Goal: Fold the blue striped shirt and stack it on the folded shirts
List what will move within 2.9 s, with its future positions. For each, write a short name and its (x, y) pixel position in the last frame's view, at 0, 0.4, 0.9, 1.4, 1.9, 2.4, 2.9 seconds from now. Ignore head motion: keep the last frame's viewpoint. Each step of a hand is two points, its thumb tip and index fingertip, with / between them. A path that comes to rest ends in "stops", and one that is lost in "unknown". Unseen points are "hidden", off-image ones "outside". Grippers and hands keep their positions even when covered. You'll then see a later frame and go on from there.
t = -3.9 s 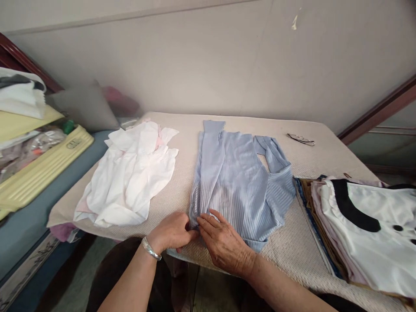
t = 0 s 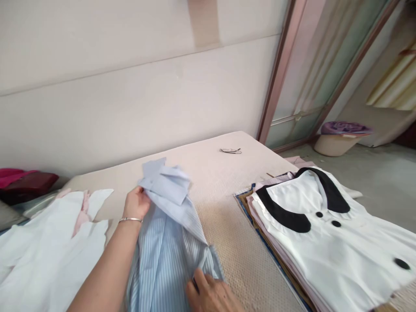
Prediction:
blue striped shirt: (170, 247) (168, 246) (166, 249) (171, 255) (179, 246) (181, 255) (174, 256)
left hand: (148, 185)/(147, 183) (149, 211)/(155, 193) (138, 182)/(141, 181) (137, 195)/(138, 193) (179, 177)/(180, 176) (182, 175)/(181, 172) (144, 184)/(144, 184)
right hand: (197, 287)/(195, 296) (202, 286)/(196, 294) (213, 285)/(200, 280) (227, 297)/(211, 283) (233, 285)/(224, 285) (233, 278)/(242, 284) (225, 275)/(219, 279)

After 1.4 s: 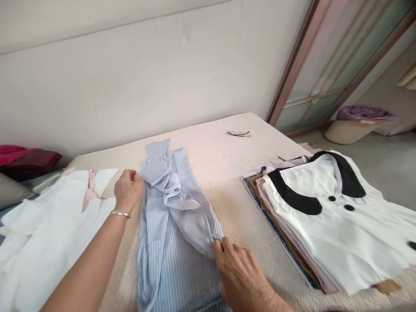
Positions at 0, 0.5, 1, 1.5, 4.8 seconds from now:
blue striped shirt: (179, 230) (185, 223) (187, 230) (182, 231) (180, 214)
left hand: (143, 175)/(143, 172) (184, 158)/(185, 158) (187, 156)/(185, 154) (148, 164)/(148, 164) (161, 147)/(157, 144)
right hand: (233, 266)/(218, 255) (238, 257)/(230, 256) (240, 251)/(248, 256) (232, 248)/(225, 252) (224, 246)/(221, 246)

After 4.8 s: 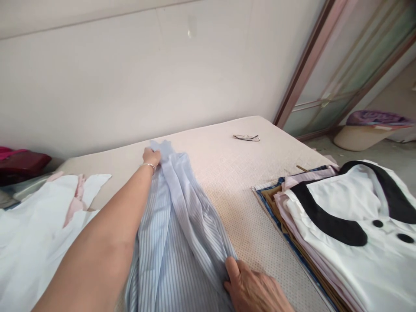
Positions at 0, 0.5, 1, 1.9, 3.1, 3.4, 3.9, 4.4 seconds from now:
blue striped shirt: (179, 232) (180, 227) (178, 230) (183, 231) (182, 252) (182, 250) (182, 249) (182, 260)
left hand: (159, 150)/(155, 147) (166, 151)/(167, 142) (168, 156)/(170, 152) (182, 158)/(183, 156) (202, 207)/(212, 211) (200, 205)/(204, 213) (208, 203)/(208, 200) (203, 219)/(203, 211)
right hand: (234, 278)/(230, 279) (235, 279)/(231, 279) (235, 279)/(231, 281) (235, 277)/(231, 279) (233, 275)/(231, 283) (231, 274)/(230, 280) (235, 272)/(235, 279) (236, 275)/(244, 294)

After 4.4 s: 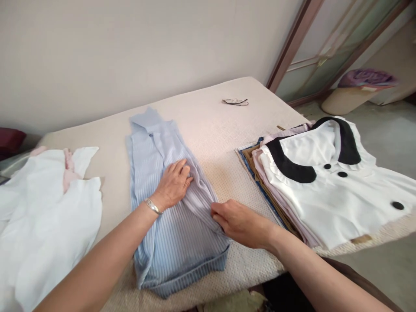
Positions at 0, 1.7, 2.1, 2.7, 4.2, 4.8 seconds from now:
blue striped shirt: (174, 206) (168, 180) (167, 179) (146, 174) (146, 176) (145, 178)
left hand: (191, 178)/(191, 172) (181, 153)/(173, 142) (181, 153)/(174, 142) (136, 141)/(154, 138) (139, 145)/(149, 143) (135, 145)/(140, 143)
right hand: (216, 211)/(220, 220) (165, 144)/(172, 145) (154, 119)/(152, 116) (153, 129)/(154, 128) (128, 117)/(131, 118) (155, 145)/(156, 147)

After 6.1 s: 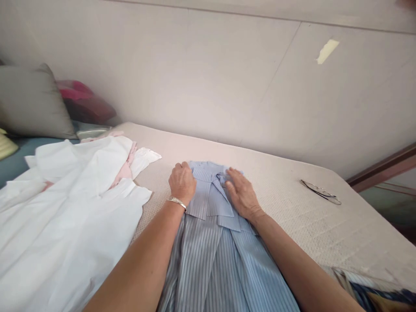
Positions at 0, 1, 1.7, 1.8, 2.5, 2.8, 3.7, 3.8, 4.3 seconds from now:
blue striped shirt: (218, 243) (219, 244) (219, 244) (220, 245) (213, 265) stops
left hand: (190, 173)/(190, 171) (185, 173)/(186, 175) (196, 167)/(195, 161) (201, 169)/(199, 162) (201, 175)/(194, 160) (182, 261)/(181, 217) outside outside outside
right hand: (230, 181)/(230, 171) (248, 176)/(247, 179) (251, 170)/(253, 173) (251, 169)/(254, 169) (272, 286)/(260, 228) outside outside outside outside

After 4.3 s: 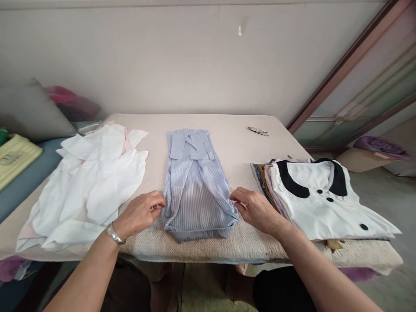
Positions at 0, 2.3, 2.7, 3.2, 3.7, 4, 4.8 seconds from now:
blue striped shirt: (195, 182) (198, 193) stops
right hand: (239, 198)/(233, 199) (209, 167)/(211, 174) (212, 165)/(215, 169) (214, 161)/(219, 159) (195, 171)/(201, 161) (220, 174)/(223, 170) (218, 169)/(223, 170)

